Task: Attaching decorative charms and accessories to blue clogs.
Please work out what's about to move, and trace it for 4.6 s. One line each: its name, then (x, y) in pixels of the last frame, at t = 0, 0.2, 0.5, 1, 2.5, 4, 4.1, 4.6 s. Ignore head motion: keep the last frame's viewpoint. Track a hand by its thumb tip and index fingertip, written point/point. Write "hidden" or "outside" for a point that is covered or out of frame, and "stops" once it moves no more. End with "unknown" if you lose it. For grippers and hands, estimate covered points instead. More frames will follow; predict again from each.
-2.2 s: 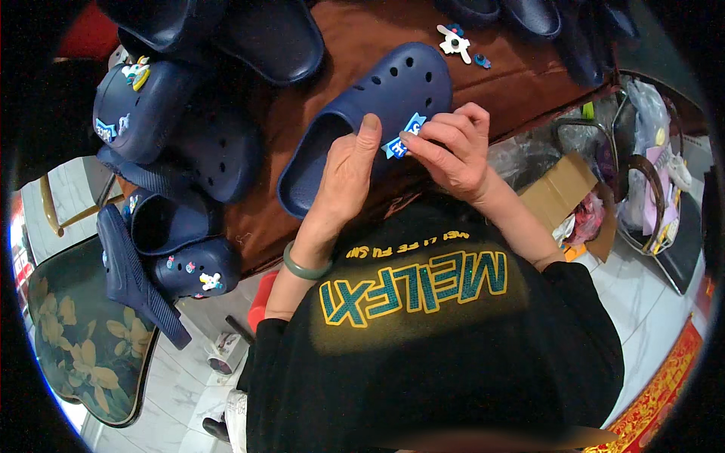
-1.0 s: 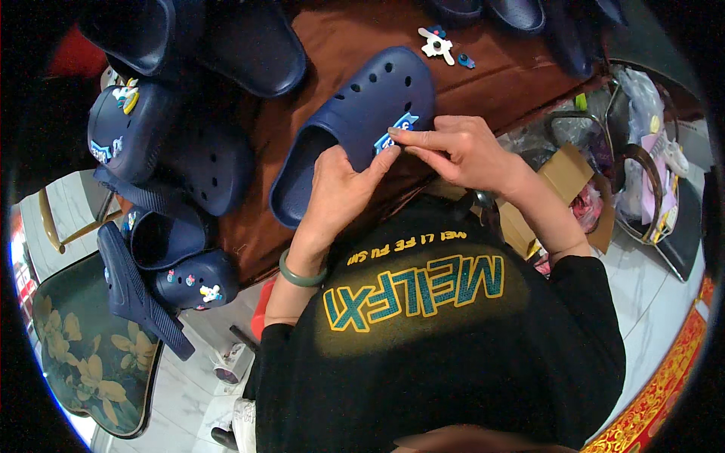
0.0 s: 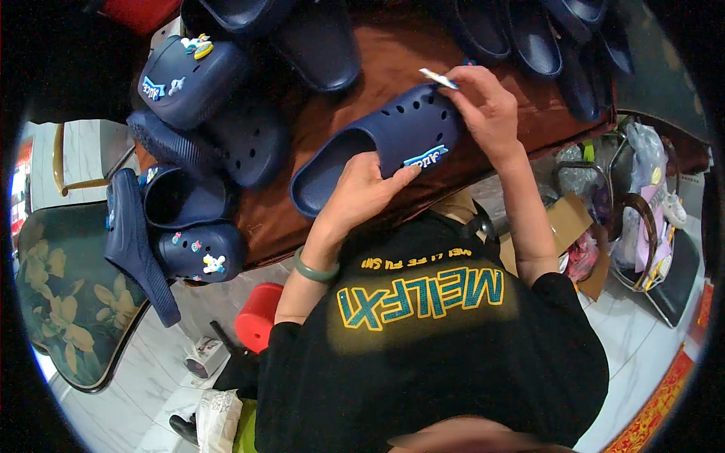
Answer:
navy blue clog: (379, 145) (380, 146) (375, 148) (380, 147) (380, 147) (363, 164) (357, 155) (370, 146)
white bunny charm with yellow hat: (438, 78) (399, 101) (393, 108) (396, 109) (401, 109) (410, 121) hidden hidden
blue flower charm: (472, 66) (472, 66) (472, 66) (472, 66) (430, 102) hidden hidden (425, 96)
left hand: (413, 169)/(408, 157) (414, 170)/(410, 157) (417, 169)/(403, 169) (418, 171)/(406, 167) (416, 171)/(408, 164) (417, 137)/(422, 112) (415, 133)/(424, 101) (417, 129)/(424, 102)
right hand: (445, 93)/(449, 75) (417, 108)/(412, 89) (421, 119)/(408, 105) (427, 119)/(407, 110) (451, 115)/(442, 103) (450, 141)/(443, 129) (446, 121)/(442, 111) (429, 109)/(419, 91)

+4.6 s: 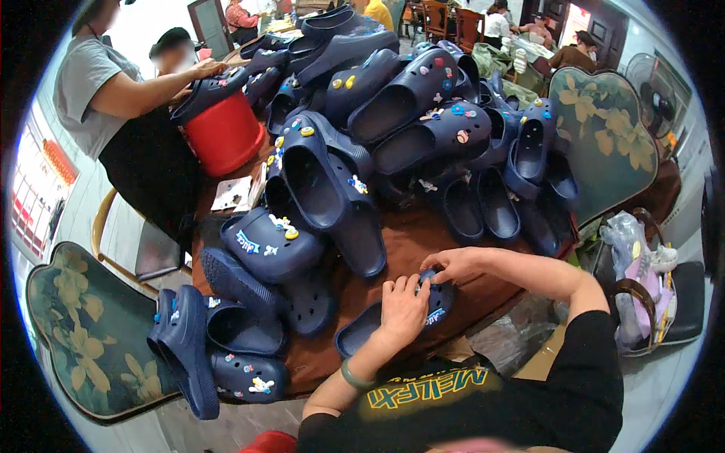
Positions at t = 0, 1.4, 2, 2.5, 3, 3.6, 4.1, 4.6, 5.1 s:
navy blue clog: (391, 315) (411, 312) (405, 313) (402, 312) (407, 317) (404, 307) stops
white bunny charm with yellow hat: hidden (417, 287) (414, 286) (422, 298) (429, 306) (410, 282) stops
blue flower charm: (427, 276) (429, 282) (431, 277) (441, 285) (445, 291) (429, 274) stops
small lollipop charm: (474, 269) (474, 269) (474, 269) (474, 269) (474, 269) (474, 269) (473, 267) (446, 281) (440, 283)
left hand: (424, 300)/(427, 281) (414, 293)/(414, 279) (408, 288)/(416, 282) (422, 329)/(428, 325) (434, 336)/(441, 318) (402, 287)/(412, 280) (397, 285)/(409, 280) (401, 283)/(413, 278) (407, 296)/(420, 293)
right hand: (431, 285)/(423, 272) (434, 283)/(432, 273) (435, 286)/(432, 279) (447, 288)/(444, 277) (447, 292)/(439, 264) (490, 255)/(489, 249) (473, 268)/(474, 259) (448, 288)/(446, 279) (442, 289)/(444, 279)

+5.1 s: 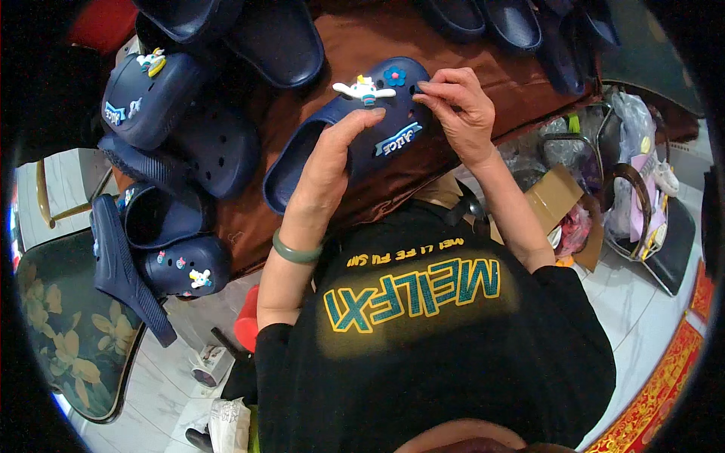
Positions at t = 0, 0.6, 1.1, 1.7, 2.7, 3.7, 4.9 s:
navy blue clog: (353, 130) (350, 125) (353, 127) (347, 123) (422, 39) outside outside
blue Alice banner charm: (398, 139) (398, 139) (397, 139) (396, 135) (401, 72) outside outside
white bunny charm with yellow hat: (364, 89) (364, 88) (363, 90) (363, 85) (362, 23) outside outside
blue flower charm: (394, 76) (394, 75) (394, 76) (394, 71) outside outside outside
small lollipop charm: (417, 92) (412, 111) (411, 110) (416, 104) (463, 25) hidden outside
left hand: (361, 112)/(383, 106) (373, 119)/(387, 114) (374, 123)/(387, 113) (372, 121)/(385, 110) (405, 99)/(403, 78) (449, 71)/(431, 28) unknown
right hand: (419, 101)/(422, 86) (429, 125)/(415, 113) (444, 96)/(415, 110) (438, 88)/(434, 58) (434, 100)/(434, 86) (443, 97)/(440, 82) (440, 97)/(436, 82)

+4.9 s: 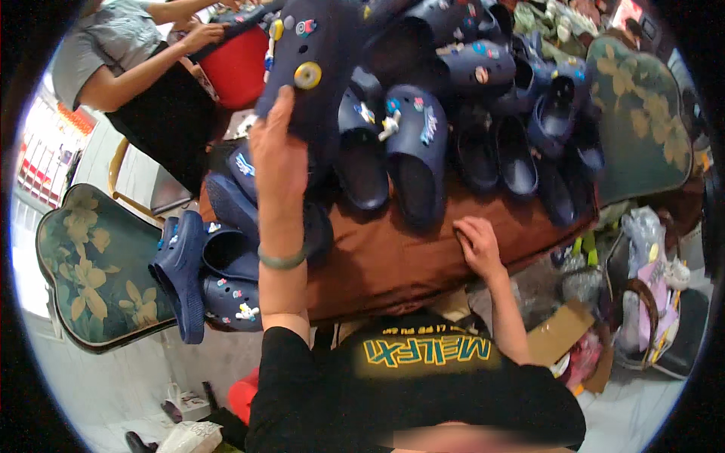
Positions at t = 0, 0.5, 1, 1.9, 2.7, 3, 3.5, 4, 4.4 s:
navy blue clog: (417, 153) (417, 153) (417, 153) (424, 160) (427, 178) stops
navy blue clog: (312, 74) (392, 272) (396, 264) (395, 264) (395, 267) (394, 268) (396, 260) stops
white bunny charm with blue outfit: (270, 59) (413, 246) (412, 235) (413, 234) (406, 233) (404, 232) (423, 213) (430, 222) (439, 223)
yellow ring charm: (276, 29) (435, 253) (436, 239) (437, 237) hidden hidden (433, 231) (439, 230) (444, 230)
yellow ring charm: (307, 76) (415, 291) (423, 280) (423, 279) (422, 278) (420, 278) (424, 272) stops
small lollipop charm: (306, 27) (442, 283) (448, 267) (449, 266) (448, 267) (446, 267) (447, 258) stops
small translucent round stud: (289, 23) (442, 267) (446, 251) (447, 250) hidden hidden (444, 242) stops
left hand: (286, 104)/(289, 92) (408, 285)/(405, 284) (414, 275)/(414, 275) (410, 276)/(407, 275) (414, 270)/(398, 279) (413, 271)/(399, 280) (414, 264)/(403, 271) (411, 267)/(407, 266) (412, 266)/(409, 266)
right hand: (461, 235)/(459, 223) (463, 235)/(460, 223) (443, 201)/(455, 176) (450, 171)/(458, 153) (405, 230)/(407, 232) (401, 224)/(406, 227) (429, 213)/(421, 214) (424, 231)/(425, 223) (426, 232)/(437, 221)

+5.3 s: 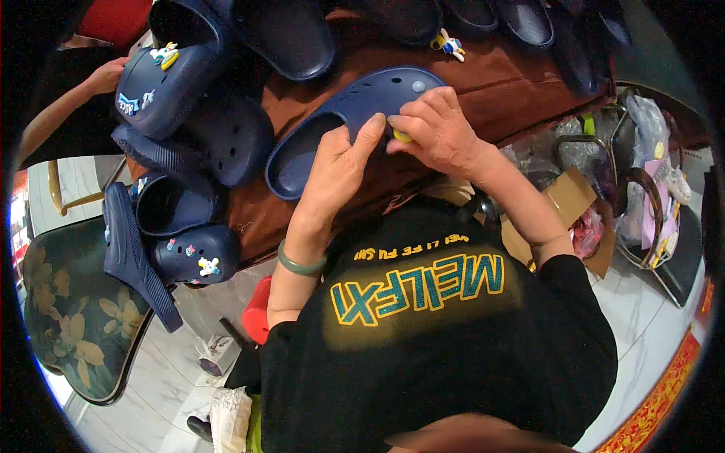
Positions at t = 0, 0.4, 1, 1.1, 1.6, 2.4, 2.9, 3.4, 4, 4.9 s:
yellow ring charm: (402, 135) hidden hidden hidden hidden hidden hidden hidden hidden (453, 45)
left hand: (382, 117)/(389, 126) (387, 121)/(395, 114) (392, 137)/(401, 112) (392, 138)/(402, 113) (351, 86)/(374, 79) (357, 111)/(387, 91) (344, 107)/(385, 88) (346, 112)/(385, 85) (348, 121)/(381, 98) (396, 145)/(403, 113)
right hand: (392, 146)/(390, 117) (446, 66)/(438, 53) (426, 77)/(420, 62) (436, 62)/(430, 58) (417, 94)/(403, 65) (423, 105)/(415, 78) (420, 97)/(424, 86) (423, 98)/(431, 89) (430, 77)/(430, 73) (465, 47)/(462, 32)

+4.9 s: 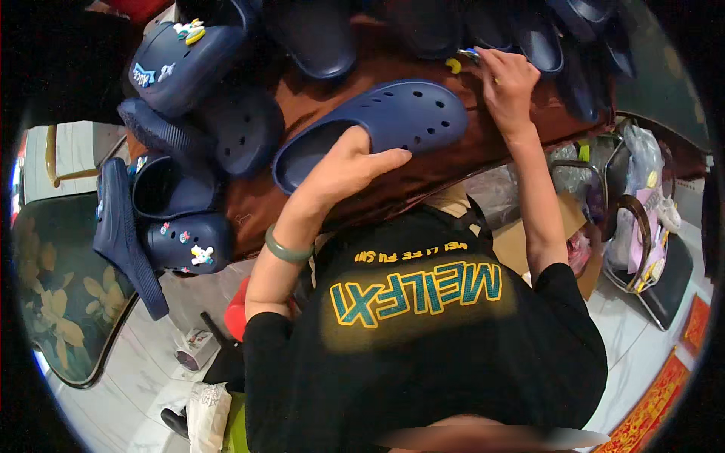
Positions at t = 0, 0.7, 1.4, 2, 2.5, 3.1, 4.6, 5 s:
white bunny charm with blue outfit: (469, 53) (386, 103) (398, 81) (385, 96) (387, 106) (388, 107) (383, 81) (380, 82)
yellow ring charm: (453, 66) (453, 66) (453, 66) (453, 66) (453, 66) (453, 66) (422, 124) (418, 125)
left hand: (407, 152)/(414, 122) (406, 166)/(414, 147) (409, 160)/(415, 133) (407, 166)/(414, 151) (410, 170)/(413, 162) (390, 138)/(397, 134) (379, 104)/(379, 141) (382, 106)/(376, 145)
right hand: (477, 65)/(476, 51) (412, 104)/(404, 94) (412, 87)/(405, 77) (409, 98)/(400, 85) (411, 121)/(405, 109) (421, 112)/(401, 102) (425, 128)/(424, 114) (425, 129)/(428, 116)

